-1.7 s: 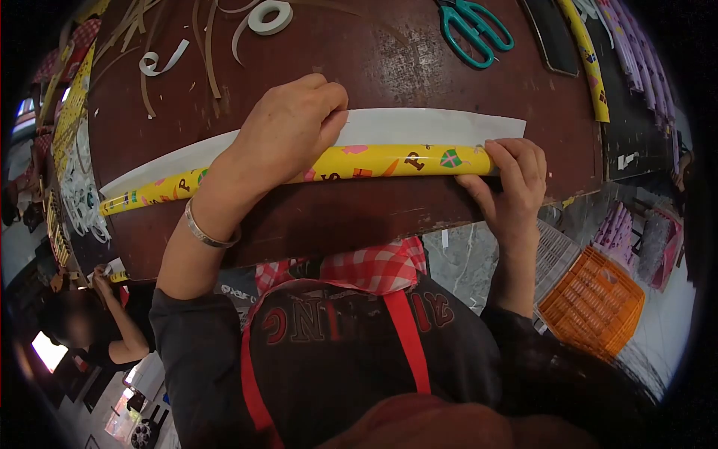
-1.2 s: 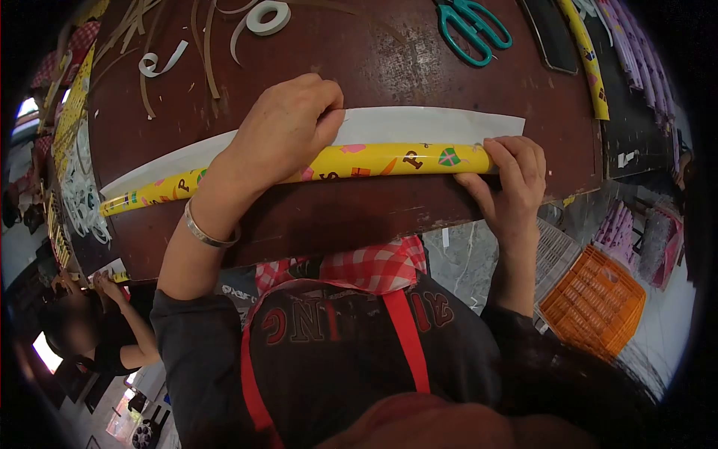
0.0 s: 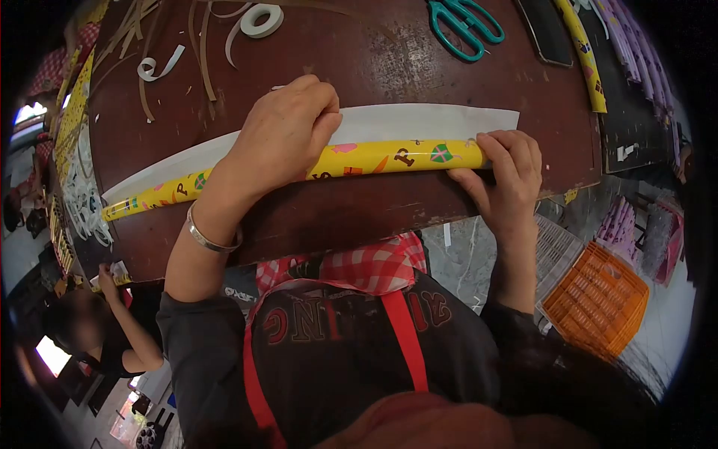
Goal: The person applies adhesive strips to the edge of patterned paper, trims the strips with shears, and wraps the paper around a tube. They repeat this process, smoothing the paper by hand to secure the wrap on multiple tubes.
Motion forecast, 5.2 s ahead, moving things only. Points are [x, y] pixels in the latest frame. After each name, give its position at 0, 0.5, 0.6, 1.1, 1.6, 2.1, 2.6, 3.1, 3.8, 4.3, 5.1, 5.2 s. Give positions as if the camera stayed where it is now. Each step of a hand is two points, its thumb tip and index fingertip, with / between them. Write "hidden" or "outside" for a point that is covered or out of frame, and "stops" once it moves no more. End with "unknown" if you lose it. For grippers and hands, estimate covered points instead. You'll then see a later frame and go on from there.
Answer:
yellow patterned paper-wrapped tube: [320, 159] [314, 160] [315, 161] [302, 163] [304, 163] [300, 165] [311, 163] [307, 163] [360, 159] [349, 157] [285, 164] [283, 164]
white tape backing strip: hidden hidden hidden hidden [270, 123] [170, 143] hidden hidden hidden hidden [217, 157] [216, 159]
left hand: [333, 116]/[325, 114] [308, 112]/[297, 111] [321, 115]/[312, 117] [286, 116]/[273, 116] [258, 119]/[250, 121] [153, 144]/[151, 144] [307, 126]/[341, 102] [317, 119]/[334, 100] [396, 115]/[412, 94] [367, 123]/[384, 106] [232, 152]/[224, 146] [228, 150]/[219, 142]

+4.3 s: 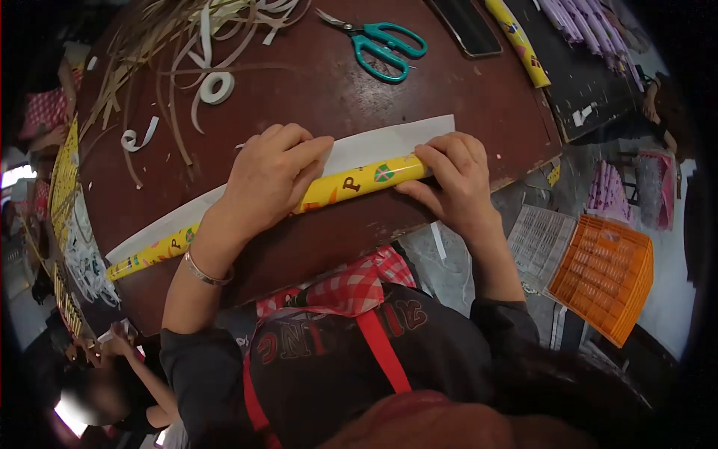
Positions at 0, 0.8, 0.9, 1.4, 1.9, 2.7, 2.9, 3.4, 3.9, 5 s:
yellow patterned paper-wrapped tube: [307, 194] [265, 208] [264, 208] [241, 216] [248, 215] [255, 224] [259, 224] [275, 217] [272, 216] [309, 197]
long brown strip: [273, 65] [273, 65] [273, 65] [273, 65] [273, 65] [273, 65] [273, 65] [271, 53] [254, 100] [255, 163]
left hand: [316, 162]/[327, 143] [212, 206]/[205, 202] [209, 205]/[200, 200] [189, 251]/[173, 235] [187, 251]/[175, 236] [220, 259]/[199, 236] [205, 254]/[184, 228] [266, 64]/[270, 51] [254, 112]/[244, 112] [328, 179]/[327, 165]
right hand: [404, 187]/[420, 152] [406, 184]/[420, 150] [406, 184]/[420, 151] [413, 182]/[420, 151] [408, 182]/[404, 152] [343, 211]/[330, 184] [341, 211]/[329, 185] [344, 212]/[332, 187] [340, 214]/[334, 190] [394, 187]/[413, 156]

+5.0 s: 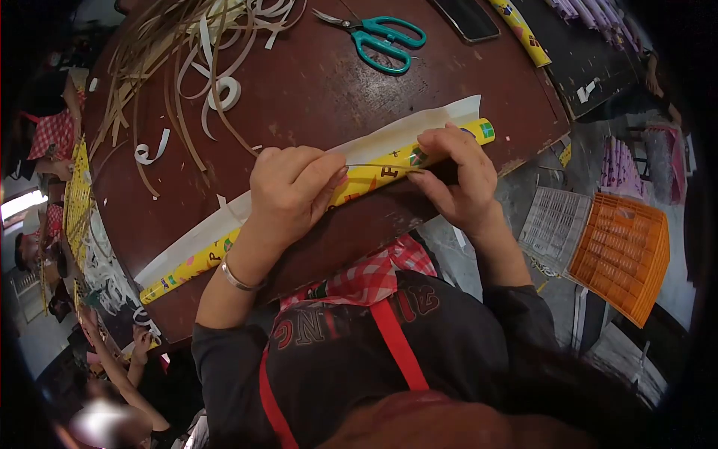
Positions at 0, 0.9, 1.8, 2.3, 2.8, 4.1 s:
yellow patterned paper-wrapped tube: [325, 193] [341, 185] stops
long brown strip: [269, 164] [294, 179] [297, 169] stops
left hand: [342, 173]/[340, 159] [342, 173]/[341, 164] [326, 161]/[324, 164] [325, 163]/[321, 170] stops
right hand: [407, 176]/[423, 144] [493, 117]/[495, 117] [487, 106]/[487, 104] [484, 103]/[485, 102] [482, 103]/[485, 103] [478, 100]/[480, 102]

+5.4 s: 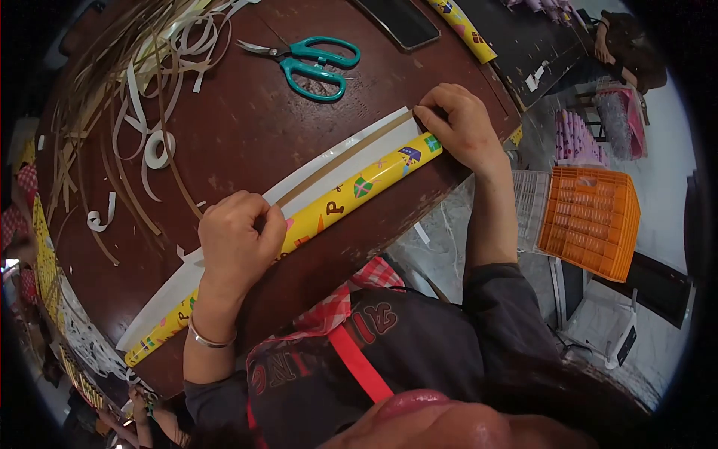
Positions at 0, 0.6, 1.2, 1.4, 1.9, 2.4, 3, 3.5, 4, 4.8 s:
yellow patterned paper-wrapped tube: [294, 230] [294, 230] [294, 230] [294, 230] [294, 230] [286, 230] [281, 238] [274, 244] [268, 249] [259, 256]
long brown strip: [241, 219] [237, 219] [236, 214] [240, 215] [243, 216] [240, 213] [243, 215] [242, 215] [243, 226] [230, 233]
left hand: [269, 208]/[262, 221] [272, 208]/[263, 217] [268, 205]/[259, 214] [267, 204]/[260, 214] [268, 205]/[260, 212] [270, 206]/[262, 213] [269, 205]/[262, 215] [269, 204]/[262, 209] [272, 219]/[266, 212] [227, 240]/[225, 236]
right hand: [420, 112]/[425, 109] [422, 111]/[429, 108] [420, 112]/[426, 110] [419, 113]/[427, 109] [420, 114]/[429, 110] [365, 196]/[367, 171] [363, 195]/[368, 151] [333, 217]/[326, 183] stops

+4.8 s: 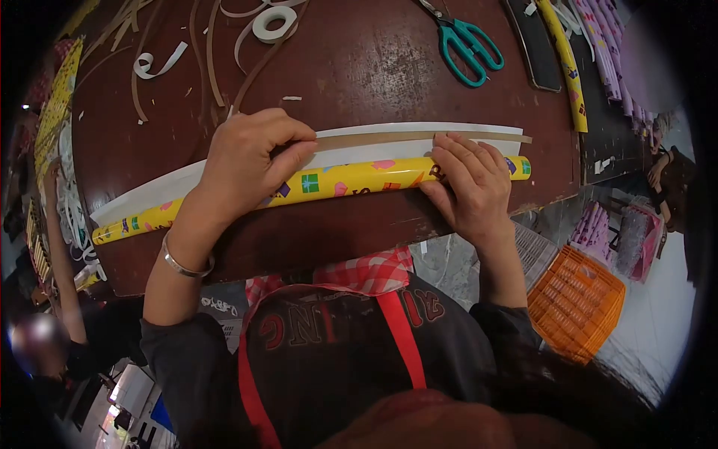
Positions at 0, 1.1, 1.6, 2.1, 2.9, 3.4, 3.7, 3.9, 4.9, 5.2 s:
yellow patterned paper-wrapped tube: [320, 183] [303, 186] [302, 187] [303, 185] [282, 189] [270, 191] [269, 191] [267, 191] [256, 190] [256, 190]
long brown strip: [314, 144] [288, 150] [287, 150] [290, 149] [273, 152] [246, 164] [247, 163] [245, 162] [256, 152] [250, 156]
white tape backing strip: [231, 114] hidden hidden hidden hidden hidden hidden [256, 168] [126, 168] [103, 200]
left hand: [311, 148]/[308, 143] [275, 151]/[264, 151] [276, 150]/[265, 151] [274, 149]/[266, 148] [272, 152]/[266, 148] [220, 182]/[219, 177] [231, 171]/[223, 161] [232, 169]/[221, 162] [75, 159]/[73, 157] [126, 139]/[125, 114]
right hand: [419, 182]/[435, 152] [421, 182]/[435, 151] [422, 182]/[435, 151] [399, 188]/[407, 149] [294, 205]/[289, 167] [297, 204]/[289, 170] stops

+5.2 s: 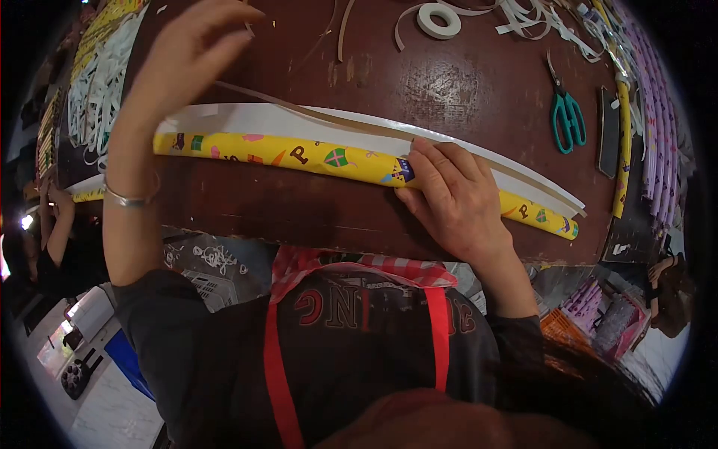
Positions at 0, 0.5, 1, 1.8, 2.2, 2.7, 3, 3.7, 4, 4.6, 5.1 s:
yellow patterned paper-wrapped tube: [358, 162] [359, 164] [354, 163] [336, 159] [334, 158] [332, 157] [304, 153] [270, 152] [291, 169] [298, 174] [279, 174]
long brown strip: [359, 126] [364, 128] [358, 126] [339, 123] [341, 124] [334, 124] [311, 121] [269, 117] [283, 139] [292, 142] [277, 143]
white tape backing strip: [174, 119] [174, 119] [174, 119] [174, 119] [174, 119] [174, 119] [174, 119] [174, 119] [174, 119] [133, 146] [145, 135]
left hand: [241, 42]/[252, 16] [332, 117]/[318, 112] [239, 116]/[233, 121] [221, 113]/[212, 116] [222, 113]/[214, 114] [221, 114]/[210, 113] [223, 110]/[213, 111] [198, 125]/[194, 120] [203, 141]/[200, 133] [220, 144]/[216, 142] [124, 136]/[123, 138]

